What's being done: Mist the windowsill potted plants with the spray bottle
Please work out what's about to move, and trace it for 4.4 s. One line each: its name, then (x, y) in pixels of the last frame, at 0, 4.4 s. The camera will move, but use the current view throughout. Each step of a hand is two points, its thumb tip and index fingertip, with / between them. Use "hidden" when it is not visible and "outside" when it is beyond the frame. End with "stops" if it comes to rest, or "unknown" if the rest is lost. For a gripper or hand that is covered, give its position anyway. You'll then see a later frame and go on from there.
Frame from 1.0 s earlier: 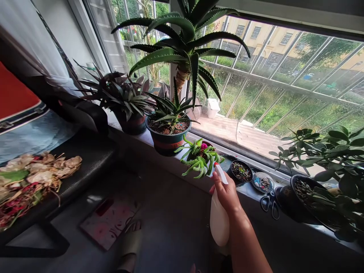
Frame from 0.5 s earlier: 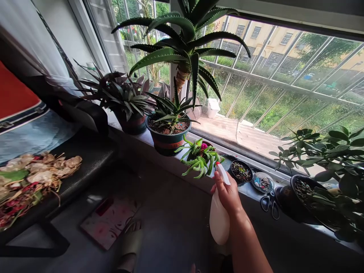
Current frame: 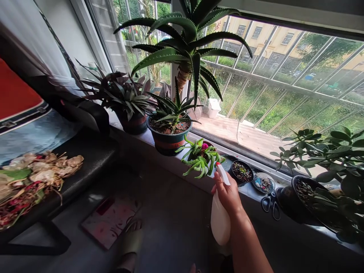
white spray bottle with red nozzle: (221, 208) (214, 201)
left hand: (143, 233)/(150, 222) (141, 233)/(143, 222)
right hand: (215, 174)/(213, 170) (208, 173)/(205, 172)

